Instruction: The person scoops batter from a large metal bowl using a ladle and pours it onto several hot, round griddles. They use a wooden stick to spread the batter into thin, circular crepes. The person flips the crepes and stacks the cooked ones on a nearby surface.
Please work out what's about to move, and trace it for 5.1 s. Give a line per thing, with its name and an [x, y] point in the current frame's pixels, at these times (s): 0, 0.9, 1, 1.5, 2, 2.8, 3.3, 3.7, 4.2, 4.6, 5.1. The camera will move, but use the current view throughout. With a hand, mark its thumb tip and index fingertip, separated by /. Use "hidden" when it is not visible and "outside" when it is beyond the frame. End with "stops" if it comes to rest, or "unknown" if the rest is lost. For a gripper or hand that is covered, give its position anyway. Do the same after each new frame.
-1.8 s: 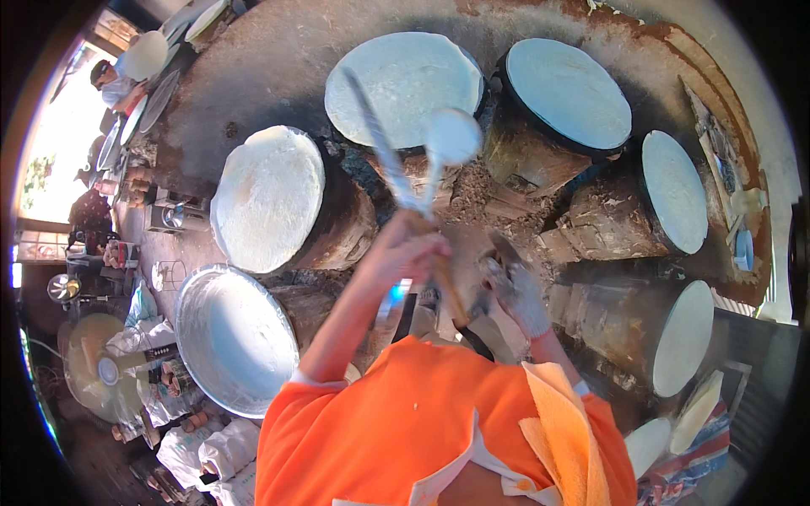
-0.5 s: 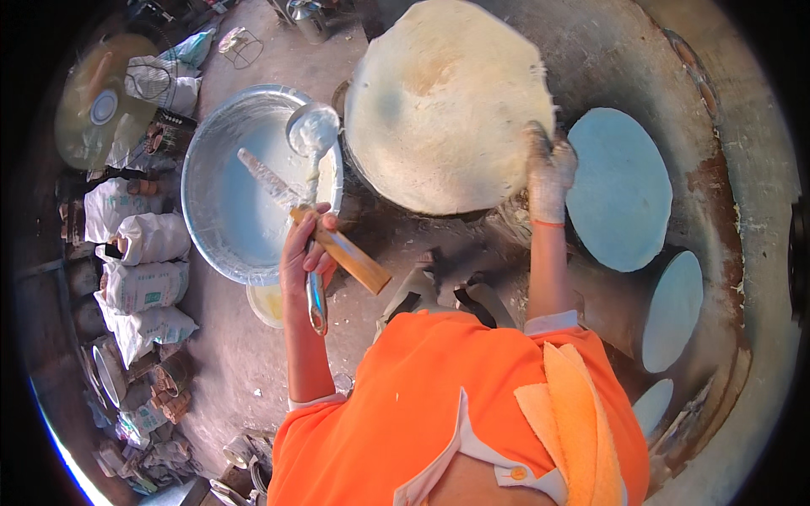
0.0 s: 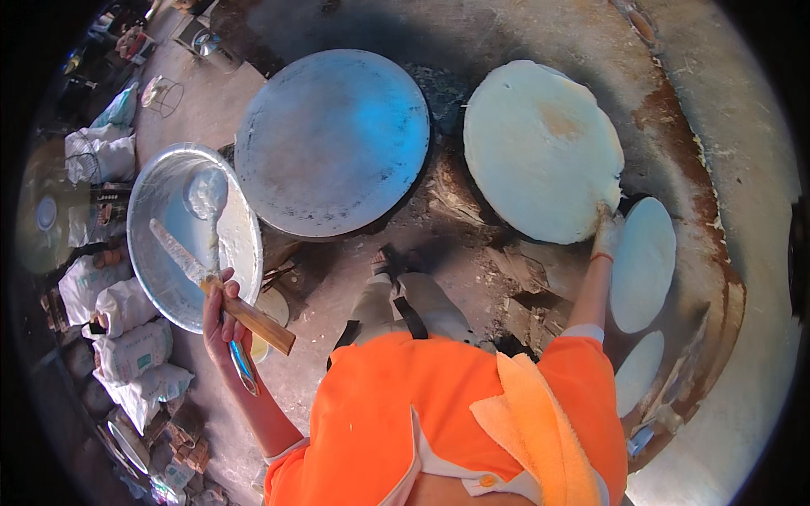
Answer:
metal ladle: [214, 259] [249, 274] [249, 270] [140, 311] [113, 316] [279, 178] [335, 108] [257, 94] [229, 138] [223, 139] [229, 128]
long spreading blade with wooden handle: [215, 285] [228, 249] [235, 257] [151, 285] [84, 224] [406, 148] [401, 147] [403, 132] [363, 129] [347, 144] [324, 158]
left hand: [210, 288]/[228, 270] [255, 276]/[253, 285] [253, 282]/[253, 289] [144, 330]/[150, 328] [113, 317]/[121, 313] [271, 196]/[292, 199] [324, 139]/[321, 132] [259, 128]/[254, 127] [227, 157]/[243, 160] [221, 146]/[236, 144] [227, 149]/[239, 155]
right hand: [606, 203]/[613, 201] [268, 270]/[246, 251] [277, 271]/[247, 255] [210, 275]/[169, 283] [156, 256]/[140, 232] [407, 213]/[401, 211] [411, 211]/[420, 195] [409, 194]/[421, 177] [401, 186]/[406, 166] [379, 198]/[386, 180] [363, 210]/[366, 193]

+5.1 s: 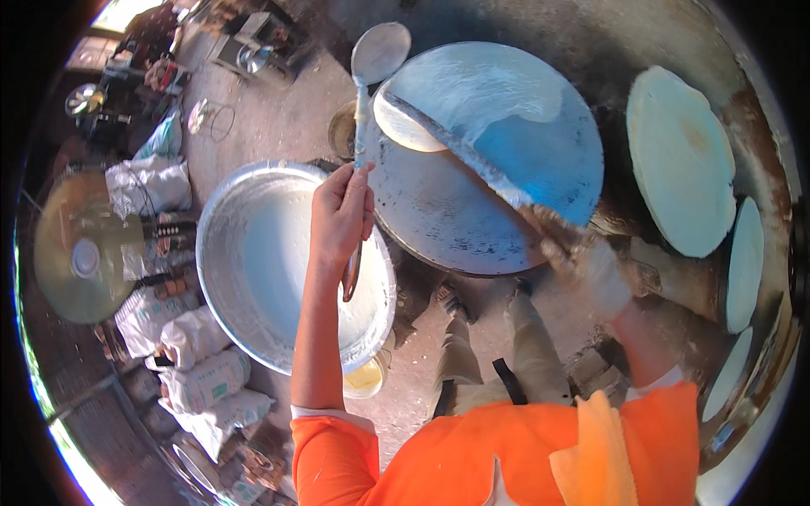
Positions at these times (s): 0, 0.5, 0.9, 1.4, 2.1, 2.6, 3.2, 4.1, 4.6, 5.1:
metal ladle: [361, 133] [359, 191] [380, 274] [296, 305] [301, 425] [347, 375] [381, 388] [449, 368] [497, 313] [451, 282]
long spreading blade with wooden handle: [487, 173] [467, 165] [469, 137] [479, 246] [447, 252] [462, 262] [496, 264] [581, 222] [574, 162] [561, 165]
left hand: [364, 163]/[380, 171] [367, 255]/[355, 222] [402, 332]/[381, 307] [346, 386]/[339, 345] [319, 448]/[328, 441] [356, 415]/[368, 411] [433, 424]/[416, 411] [449, 395]/[471, 396] [496, 359]/[508, 372] [457, 325]/[460, 339]
right hand: [549, 238]/[544, 216] [528, 234]/[518, 207] [517, 201]/[509, 180] [531, 325]/[515, 306] [445, 308]/[436, 311] [474, 328]/[470, 343] [523, 321]/[522, 339] [612, 261]/[600, 278] [604, 214]/[600, 223] [586, 239]/[589, 237]

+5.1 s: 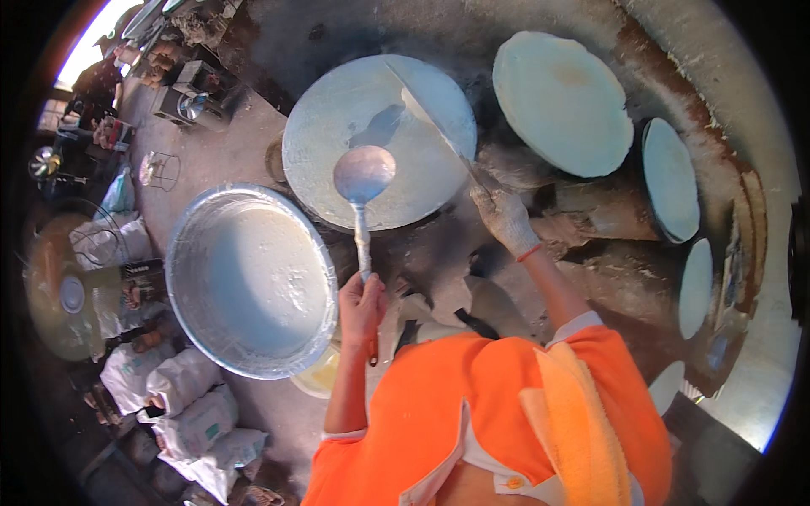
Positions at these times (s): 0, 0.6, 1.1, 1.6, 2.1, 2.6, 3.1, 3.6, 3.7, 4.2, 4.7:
metal ladle: [362, 240] [357, 270] [351, 231] [322, 204] [302, 242] [230, 333] [499, 134] [533, 121] [529, 114] [576, 119] [650, 153]
long spreading blade with wooden handle: [443, 137] [450, 112] [424, 126] [380, 169] [395, 163] [391, 210] [497, 170] [533, 155] [527, 143] [571, 151] [645, 179]
round crepe with a browned patch: [562, 104] [562, 104] [562, 104] [562, 104] [562, 104] [562, 104] [562, 104] [554, 114] [575, 116] [685, 159] [669, 192]
left hand: [374, 275]/[380, 288] [385, 311]/[381, 298] [360, 268]/[365, 252] [334, 215]/[334, 210] [313, 281]/[317, 268] [280, 332]/[265, 328] [513, 196]/[502, 171] [543, 172]/[537, 154] [535, 164]/[531, 147] [579, 172]/[571, 149] [648, 199]/[639, 177]
right hand: [478, 190]/[485, 190] [463, 174]/[456, 152] [454, 172]/[450, 151] [460, 200]/[449, 194] [442, 210]/[442, 216] [452, 244]/[440, 225] [568, 162]/[579, 151] [609, 129]/[607, 135] [620, 127]/[617, 135] [710, 199]/[707, 198] [680, 231]/[674, 233]

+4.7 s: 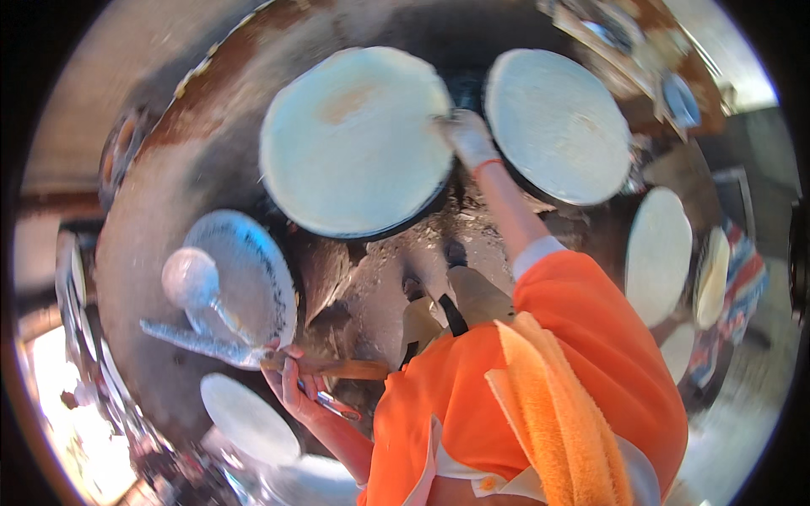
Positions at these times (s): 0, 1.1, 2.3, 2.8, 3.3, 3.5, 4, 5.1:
metal ladle: [238, 326] [388, 203] [386, 186] [558, 176] [627, 198] [671, 170] [374, 277] [364, 496]
long spreading blade with wooden handle: [263, 359] [399, 249] [389, 225] [551, 204] [622, 224] [658, 211] [383, 306] [347, 480]
round crepe with a browned patch: [357, 142] [554, 121] [627, 106] [761, 227] [699, 258] [720, 283] [713, 276] [713, 276]
left hand: [285, 363]/[269, 341] [429, 269]/[412, 244] [417, 249]/[404, 227] [559, 224]/[553, 199] [626, 246]/[613, 217] [658, 238]/[651, 200] [421, 324]/[409, 305] [362, 492]/[365, 489]
right hand: [438, 116]/[444, 118] [625, 145]/[633, 153] [666, 81]/[667, 78] [782, 288]/[779, 284] [691, 309]/[689, 313] [710, 319]/[708, 317] [558, 180]/[544, 183] [351, 477]/[356, 477]

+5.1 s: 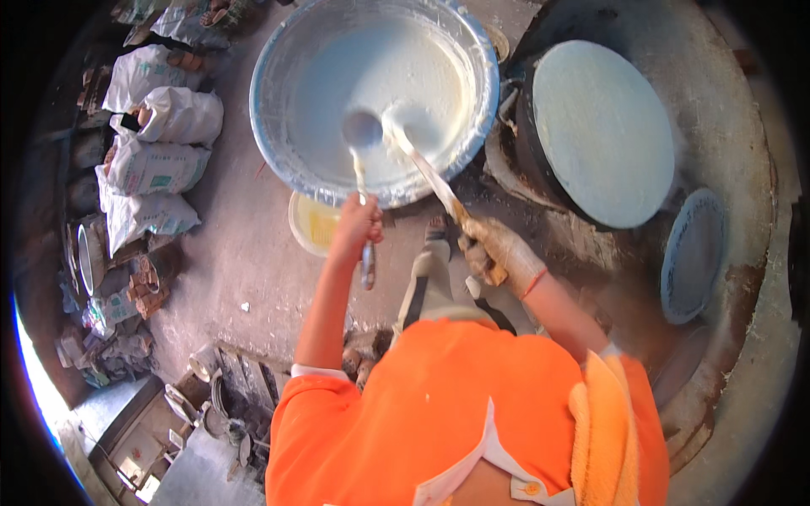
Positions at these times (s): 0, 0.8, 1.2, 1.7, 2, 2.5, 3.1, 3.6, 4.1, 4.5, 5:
metal ladle: [361, 181] hidden [337, 65] [263, 86] [351, 76] [352, 66] [725, 310] [701, 259] [713, 244] [708, 220] [700, 234]
long spreading blade with wooden handle: [443, 192] hidden [443, 5] [430, 93] [495, 92] [466, 104] [685, 313] [683, 295] [677, 323] [698, 272] [702, 272]

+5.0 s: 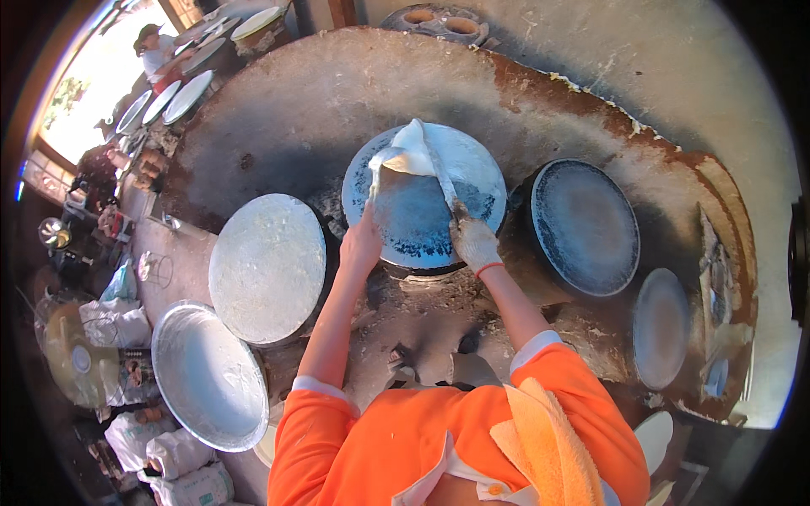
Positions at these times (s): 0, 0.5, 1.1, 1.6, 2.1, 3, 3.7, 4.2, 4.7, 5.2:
metal ladle: [373, 192] [369, 160] [342, 247] [305, 268] [238, 297] [301, 304] [325, 295] [353, 274] [385, 277] [370, 277]
long spreading blade with wooden handle: [443, 180] [437, 185] [422, 187] [427, 254] [350, 231] [414, 257] [457, 249] [465, 248] [468, 218] [477, 242]
left hand: [374, 228]/[369, 204] [371, 189]/[366, 170] [343, 290]/[335, 259] [323, 326]/[317, 295] [241, 329]/[257, 317] [311, 350]/[317, 348] [340, 334]/[339, 317] [359, 304]/[367, 299] [393, 320]/[395, 312] [367, 302]/[383, 293]
right hand: [456, 225]/[459, 202] [450, 231]/[451, 218] [442, 228]/[438, 210] [451, 318]/[445, 311] [339, 283]/[334, 283] [422, 317]/[416, 321] [477, 290]/[469, 290] [484, 307]/[483, 306] [472, 247]/[475, 235] [468, 286]/[466, 287]

